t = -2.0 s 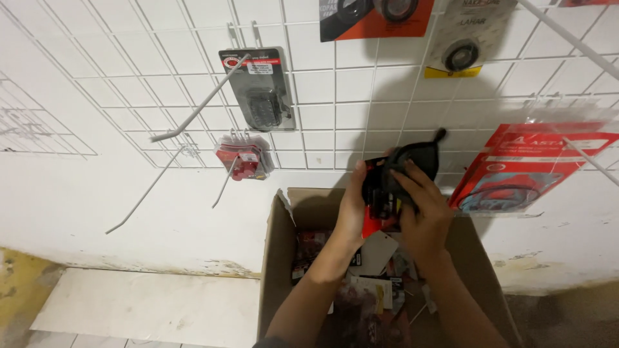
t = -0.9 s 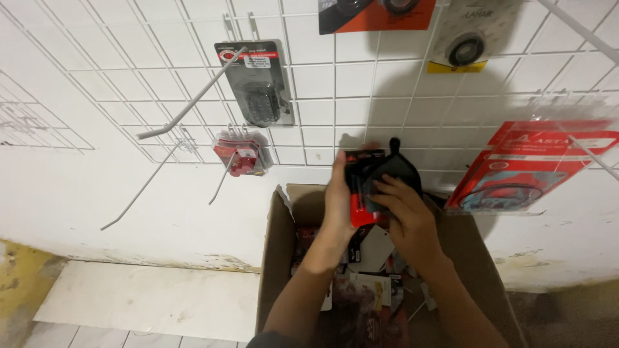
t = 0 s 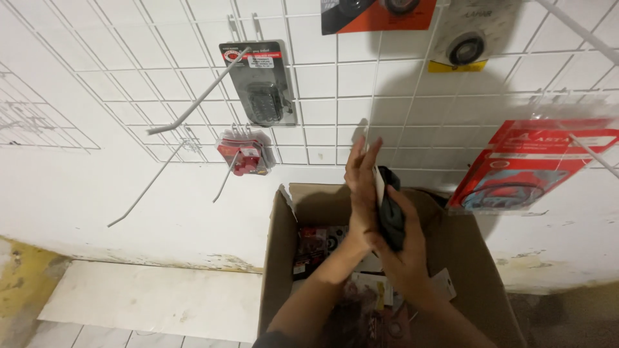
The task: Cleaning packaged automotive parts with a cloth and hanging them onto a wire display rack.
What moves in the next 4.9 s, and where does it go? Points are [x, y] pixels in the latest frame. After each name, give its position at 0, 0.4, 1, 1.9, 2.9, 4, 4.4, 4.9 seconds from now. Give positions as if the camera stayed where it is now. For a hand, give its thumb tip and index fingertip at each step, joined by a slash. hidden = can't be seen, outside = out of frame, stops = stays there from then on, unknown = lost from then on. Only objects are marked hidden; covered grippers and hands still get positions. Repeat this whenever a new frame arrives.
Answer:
black and red carded parts package with white back: [379, 186] [392, 191] [391, 193] [387, 171] [382, 175] [415, 182] [411, 187] [383, 178]
dark grey and yellow cloth: [392, 211] [440, 205] [413, 168] [398, 200] [368, 217] [390, 201] [375, 203] [385, 191]
left hand: [361, 183]/[373, 140] [395, 187]/[389, 161] [375, 176]/[401, 151] [372, 146]/[394, 152] [361, 142]/[385, 150] [378, 174]/[401, 175] [378, 172]/[396, 166] [361, 160]/[393, 158]
right hand: [376, 232]/[392, 191] [415, 195]/[453, 168] [397, 191]/[419, 150] [408, 199]/[415, 176] [359, 228]/[373, 186] [379, 213]/[393, 175] [373, 216]/[386, 176] [380, 201]/[394, 166]

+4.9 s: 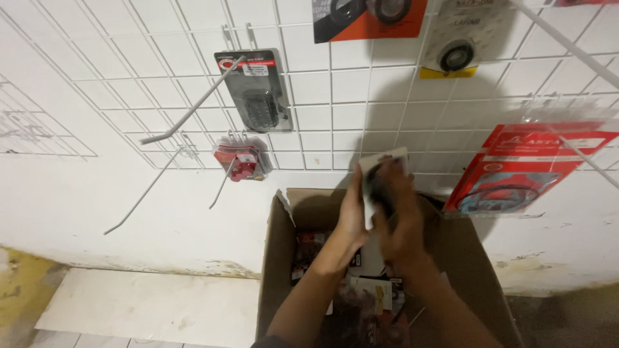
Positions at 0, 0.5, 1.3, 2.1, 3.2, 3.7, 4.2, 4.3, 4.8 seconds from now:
black and red carded parts package with white back: [379, 179] [380, 194] [361, 170] [368, 167] [361, 172] [377, 186] [395, 173] [378, 194] [399, 175]
dark grey and yellow cloth: [381, 191] [400, 168] [364, 219] [368, 212] [365, 218] [396, 196] [377, 196] [400, 189] [375, 193]
left hand: [357, 161]/[388, 158] [366, 162]/[368, 163] [314, 154]/[356, 152] [343, 154]/[370, 140] [320, 158]/[350, 157] [356, 153]/[374, 155] [367, 165]/[377, 152] [367, 169]/[371, 154] [360, 176]/[361, 171]
right hand: [376, 201]/[389, 166] [384, 182]/[402, 147] [370, 242]/[361, 206] [371, 222]/[363, 190] [371, 228]/[367, 197] [394, 192]/[396, 168] [379, 198]/[384, 172] [398, 187]/[396, 159] [375, 200]/[374, 166]

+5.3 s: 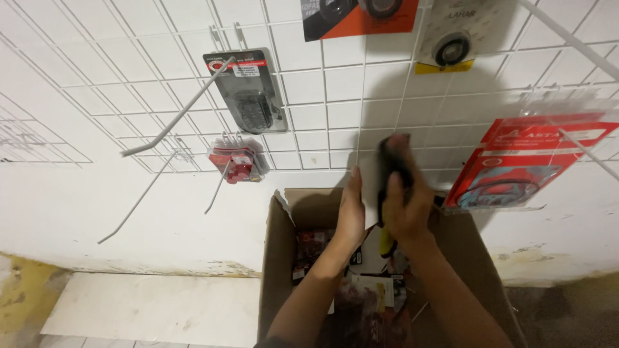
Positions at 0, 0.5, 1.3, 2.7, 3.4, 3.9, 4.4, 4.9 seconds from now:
black and red carded parts package with white back: [372, 193] [359, 170] [349, 168] [374, 177] [372, 188] [392, 173] [371, 189] [381, 193]
dark grey and yellow cloth: [391, 176] [368, 196] [355, 217] [380, 177] [397, 169] [358, 198] [394, 177] [400, 174]
left hand: [354, 169]/[356, 160] [329, 159]/[342, 157] [308, 147]/[352, 150] [357, 146]/[372, 145] [354, 159]/[362, 150] [350, 171]/[367, 164] [349, 163]/[369, 154] [362, 171]/[383, 165]
right hand: [387, 180]/[390, 147] [360, 210]/[367, 176] [357, 234]/[354, 198] [373, 186]/[376, 153] [388, 175]/[397, 143] [354, 201]/[365, 166] [376, 187]/[390, 154] [384, 183]/[402, 153]

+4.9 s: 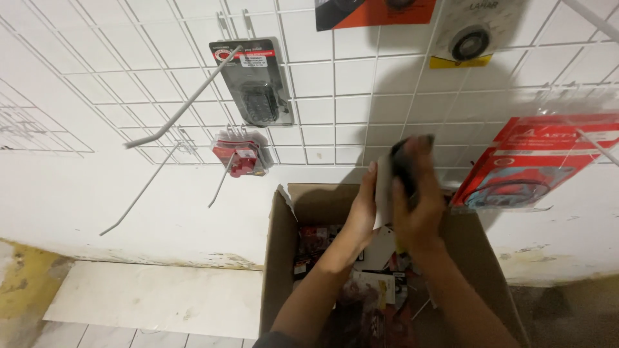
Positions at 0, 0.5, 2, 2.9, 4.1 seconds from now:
black and red carded parts package with white back: [383, 190] [364, 164] [366, 165] [377, 180] [397, 181]
dark grey and yellow cloth: [403, 172] [362, 212] [368, 210] [398, 177] [437, 199]
left hand: [363, 167]/[385, 162] [325, 157]/[365, 144] [335, 140]/[364, 133] [356, 139]/[384, 142] [393, 175]/[371, 133]
right hand: [387, 181]/[405, 150] [358, 227]/[358, 196] [364, 223]/[362, 193] [390, 181]/[396, 156] [422, 175]/[439, 170]

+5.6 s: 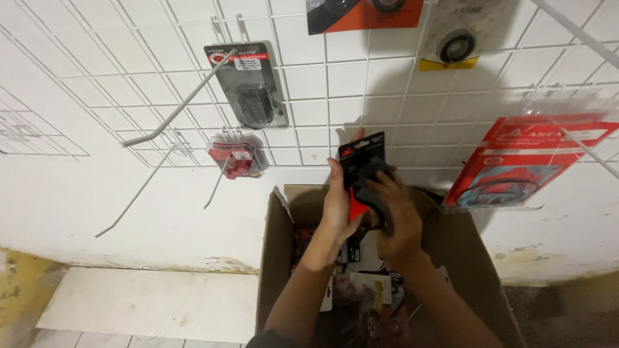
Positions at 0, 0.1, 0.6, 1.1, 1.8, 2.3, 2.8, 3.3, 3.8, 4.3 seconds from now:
black and red carded parts package with white back: [361, 172] [371, 177] [380, 183] [354, 165] [363, 171] [369, 172] [378, 170] [389, 181] [372, 184] [350, 166]
dark grey and yellow cloth: [375, 191] [386, 184] [390, 185] [359, 219] [397, 200] [400, 202] [392, 206] [401, 189] [380, 186] [361, 221]
left hand: [327, 139]/[375, 132] [339, 139]/[384, 137] [356, 155]/[389, 146] [316, 143]/[364, 136] [342, 152]/[366, 160] [357, 146]/[376, 145] [368, 152]/[394, 150] [372, 161]/[397, 169] [351, 158]/[382, 168] [310, 138]/[357, 132]
right hand: [371, 200]/[369, 185] [379, 188]/[381, 168] [387, 197]/[383, 174] [363, 232]/[364, 216] [402, 199]/[401, 183] [405, 184]/[405, 185] [397, 205]/[395, 188] [401, 190]/[403, 181] [369, 196]/[372, 177] [359, 228]/[362, 208]

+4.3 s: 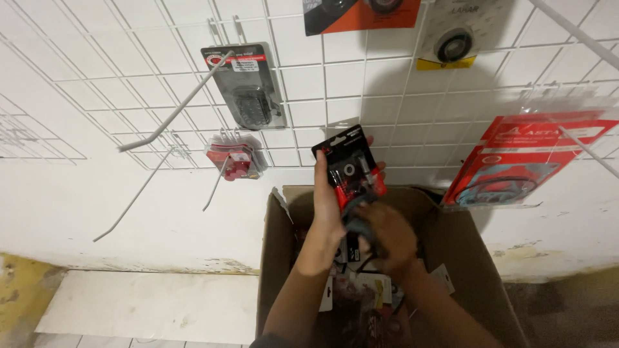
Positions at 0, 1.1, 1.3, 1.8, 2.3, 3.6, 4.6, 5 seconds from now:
black and red carded parts package with white back: [350, 169] [390, 193] [382, 189] [381, 193] [376, 202] [360, 175] [370, 183] [382, 190]
dark grey and yellow cloth: [361, 224] [412, 198] [408, 195] [394, 193] [388, 188] [365, 233] [389, 186] [404, 186]
left hand: [310, 142]/[357, 136] [389, 164]/[392, 172] [371, 166]/[393, 168] [368, 160]/[374, 165] [359, 160]/[384, 174] [336, 155]/[368, 147] [356, 152]/[384, 152] [365, 158]/[391, 162]
right hand: [360, 231]/[362, 211] [434, 173]/[431, 184] [414, 185]/[411, 183] [391, 197]/[393, 179] [388, 192]/[386, 174] [363, 243]/[370, 239] [394, 188]/[384, 176] [404, 187]/[401, 176]

